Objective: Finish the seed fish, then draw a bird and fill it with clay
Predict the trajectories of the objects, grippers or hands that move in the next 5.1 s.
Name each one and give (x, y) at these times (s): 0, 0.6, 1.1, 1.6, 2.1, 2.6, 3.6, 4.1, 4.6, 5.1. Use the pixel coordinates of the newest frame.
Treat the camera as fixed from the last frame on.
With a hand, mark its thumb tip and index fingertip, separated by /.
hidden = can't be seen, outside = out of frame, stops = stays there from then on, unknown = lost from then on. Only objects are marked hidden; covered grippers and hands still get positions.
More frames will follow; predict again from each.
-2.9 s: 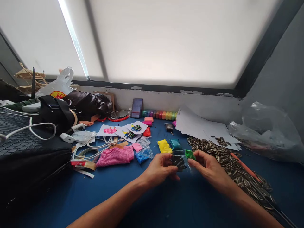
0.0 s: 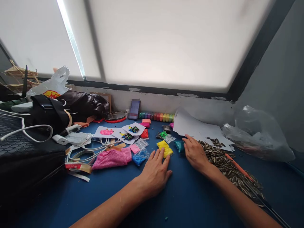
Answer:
small white paper sheet: hidden (194, 135) (178, 160) (175, 156) (184, 195) (185, 192) (174, 194) (174, 194) (172, 197) (184, 198)
left hand: (172, 171)/(170, 156) (172, 172)/(170, 155) (171, 159)/(167, 147) (165, 154)/(163, 141) (170, 185)/(173, 169) (191, 218)/(188, 178) (195, 178)/(192, 186) (168, 156)/(160, 166) (156, 162)/(158, 170) (190, 208)/(190, 181)
right hand: (180, 145)/(180, 138) (180, 142)/(180, 135) (191, 194)/(173, 179) (172, 209)/(169, 226) (198, 182)/(195, 186) (190, 217)/outside (184, 174)/(190, 181) (188, 173)/(184, 166) (190, 174)/(187, 176) (228, 183)/(230, 188)

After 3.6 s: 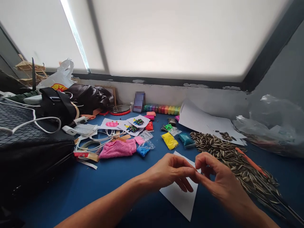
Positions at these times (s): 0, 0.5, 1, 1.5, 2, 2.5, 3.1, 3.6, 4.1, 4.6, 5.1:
small white paper sheet: (182, 188) (182, 188) (178, 188) (191, 190) (193, 190) (194, 194) (185, 213) (178, 211) (179, 218) stops
black gel pen: (249, 193) (249, 193) (249, 193) (249, 193) (242, 186) (242, 181) (239, 183) (246, 182) (240, 180) (241, 182) (222, 204)
left hand: (204, 171)/(200, 179) (174, 148)/(166, 158) (161, 154)/(163, 161) (197, 200)/(197, 174) (201, 211)/(196, 171) (200, 227)/(198, 178) (198, 212)/(208, 209) outside/(211, 195) (209, 205)/(201, 174) (207, 199)/(198, 171) (172, 175)/(162, 157)
right hand: (191, 166)/(197, 173) (195, 166)/(191, 159) (197, 167)/(193, 169) (240, 178)/(242, 183) (229, 176)/(231, 180) (210, 169)/(216, 176) (209, 160)/(205, 166) (211, 167)/(201, 165) (210, 163)/(207, 167) (207, 165)/(211, 177) (194, 197)/(203, 207)

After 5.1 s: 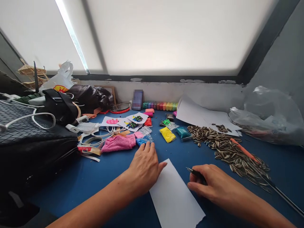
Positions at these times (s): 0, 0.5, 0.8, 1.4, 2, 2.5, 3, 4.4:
small white paper sheet: (173, 196) (181, 191) (201, 183) (190, 175) (172, 180) (191, 166) (194, 187) (192, 175)
black gel pen: (211, 182) (209, 182) (221, 168) (222, 168) (199, 171) (220, 162) (221, 164) (206, 158)
left hand: (170, 163)/(160, 149) (166, 166)/(158, 156) (176, 170)/(173, 152) (177, 154)/(180, 159) (179, 129)/(185, 129) (179, 169)/(173, 147) (190, 186)/(195, 167) (185, 191)/(184, 161)
right hand: (189, 181)/(197, 190) (194, 176)/(200, 185) (207, 164)/(207, 169) (199, 160)/(200, 167) (179, 165)/(184, 173) (196, 157)/(199, 163) (201, 160)/(196, 155) (200, 149)/(189, 162)

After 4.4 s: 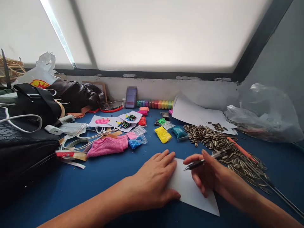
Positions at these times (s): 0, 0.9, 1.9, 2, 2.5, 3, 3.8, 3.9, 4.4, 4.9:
black gel pen: (206, 161) (203, 159) (201, 157) (202, 157) (200, 158) (205, 157) (201, 163) (201, 163) (217, 159) (218, 167)
left hand: (182, 199)/(181, 163) (171, 192)/(178, 161) (176, 196)/(180, 156) (176, 193)/(180, 157) (180, 188)/(183, 159) (178, 188)/(182, 160) (173, 190)/(176, 160) (172, 191)/(176, 160) (176, 196)/(175, 156) (175, 190)/(177, 154)
right hand: (198, 151)/(186, 165) (181, 163)/(188, 173) (185, 151)/(182, 164) (185, 152)/(182, 163) (184, 153)/(185, 168) (188, 152)/(184, 164) (184, 160)/(185, 172) (184, 162)/(186, 173) (193, 156)/(188, 164) (191, 159)/(186, 161)

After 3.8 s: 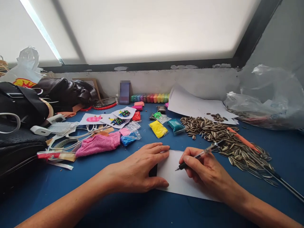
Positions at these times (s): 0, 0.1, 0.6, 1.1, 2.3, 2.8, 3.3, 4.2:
black gel pen: (199, 156) (199, 156) (216, 152) (217, 161) (227, 194) (231, 194) (232, 177) (226, 171)
left hand: (168, 188)/(172, 154) (166, 189)/(172, 155) (171, 194)/(171, 150) (170, 188)/(172, 148) (190, 185)/(179, 185) (191, 188)/(178, 190) (188, 185)/(176, 185) (141, 145)/(144, 151)
right hand: (180, 154)/(181, 167) (180, 156)/(182, 169) (189, 149)/(184, 159) (186, 153)/(181, 156) (179, 176)/(177, 171) (181, 181)/(179, 173) (187, 173)/(183, 163) (187, 155)/(184, 157)

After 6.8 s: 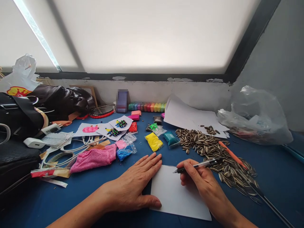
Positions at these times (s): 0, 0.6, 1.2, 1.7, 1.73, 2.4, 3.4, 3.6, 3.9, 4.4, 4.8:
black gel pen: (199, 166) (184, 172) (179, 172) (179, 172) stops
right hand: (182, 159)/(176, 170) (167, 172)/(169, 182) (164, 173)/(163, 180) (164, 174)/(162, 179) (164, 174)/(162, 179) (163, 175)/(161, 180) (162, 177)/(160, 179) (163, 177)/(160, 180) (164, 176)/(160, 177) (164, 178)/(160, 180) (163, 179)/(160, 179)

